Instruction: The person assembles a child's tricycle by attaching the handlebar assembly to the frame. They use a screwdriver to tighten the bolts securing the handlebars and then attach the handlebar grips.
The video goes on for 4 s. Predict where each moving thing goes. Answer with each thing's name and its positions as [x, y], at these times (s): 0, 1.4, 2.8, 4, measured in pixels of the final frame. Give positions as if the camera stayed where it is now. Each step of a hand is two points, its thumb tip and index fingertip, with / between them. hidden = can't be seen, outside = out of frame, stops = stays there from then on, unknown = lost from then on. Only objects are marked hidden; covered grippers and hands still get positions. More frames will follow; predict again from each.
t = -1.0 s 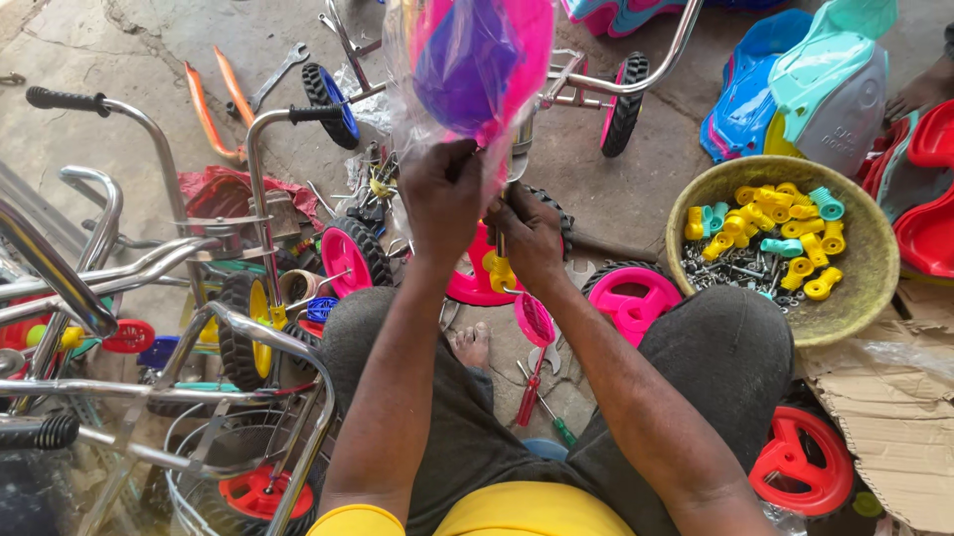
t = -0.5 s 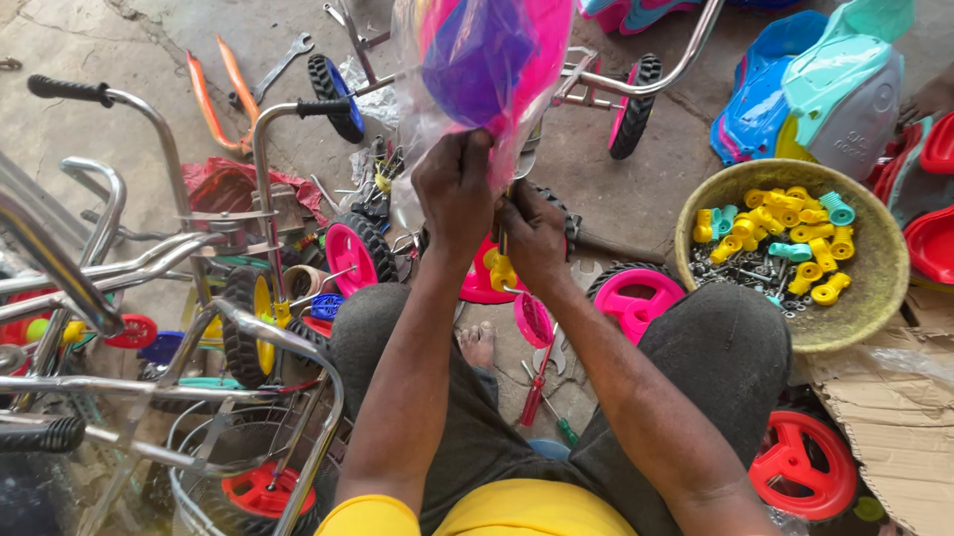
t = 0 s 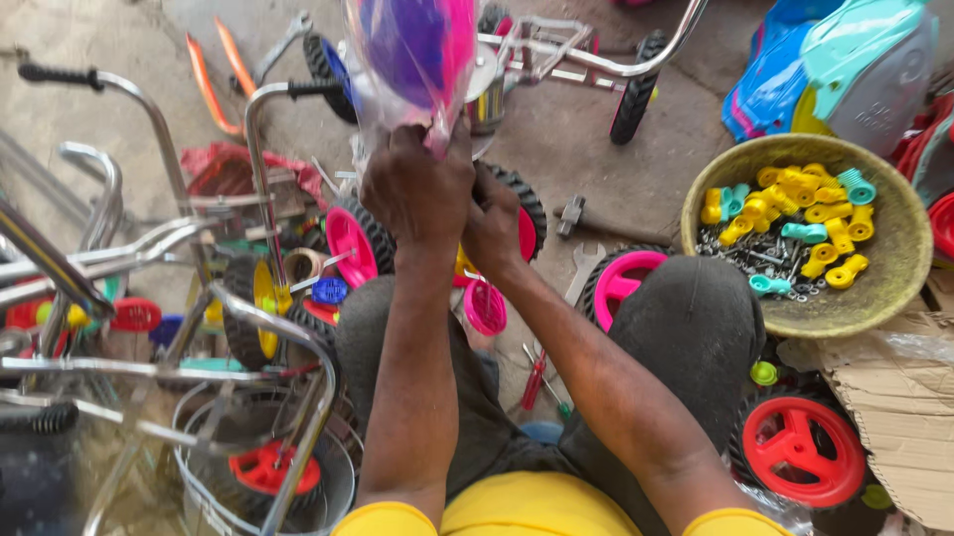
plastic-wrapped handlebar and front wheel assembly: [420, 97] [470, 58] [542, 133] [462, 100]
chrome tricycle frame: [634, 67] [634, 67] [634, 67] [536, 39]
left hand: [459, 128]/[423, 140] [489, 103]/[477, 76] [534, 209]/[537, 201] [459, 161]/[470, 134]
right hand: [455, 186]/[452, 176] [520, 136]/[515, 128] [557, 230]/[552, 220] [523, 154]/[516, 143]

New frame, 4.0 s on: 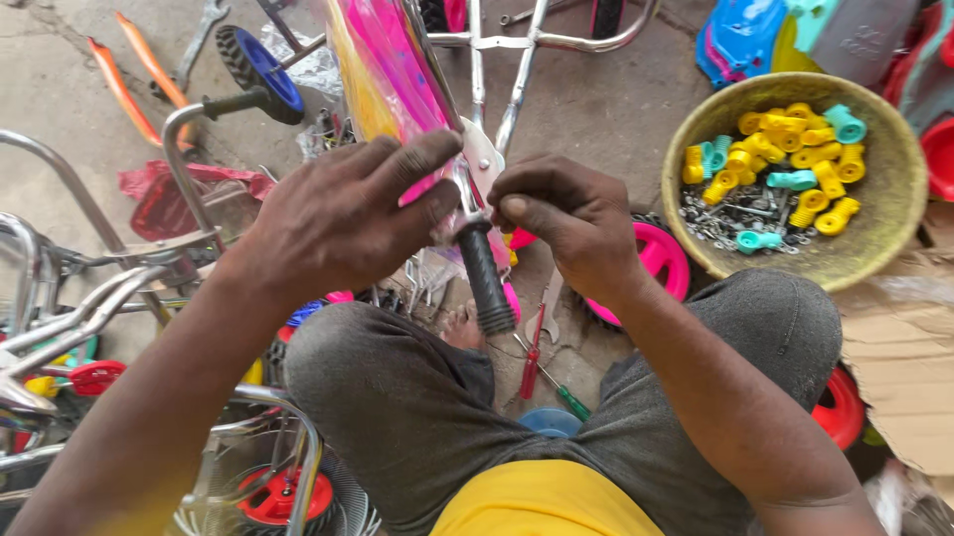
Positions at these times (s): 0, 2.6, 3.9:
plastic-wrapped handlebar and front wheel assembly: [425, 156] [524, 239] [505, 233]
chrome tricycle frame: [499, 60] hidden [520, 102]
left hand: [433, 226]/[441, 197] [492, 225]/[509, 185] [484, 225]/[546, 169]
right hand: [507, 207]/[496, 193] [543, 196]/[541, 207] [524, 181]/[516, 190]

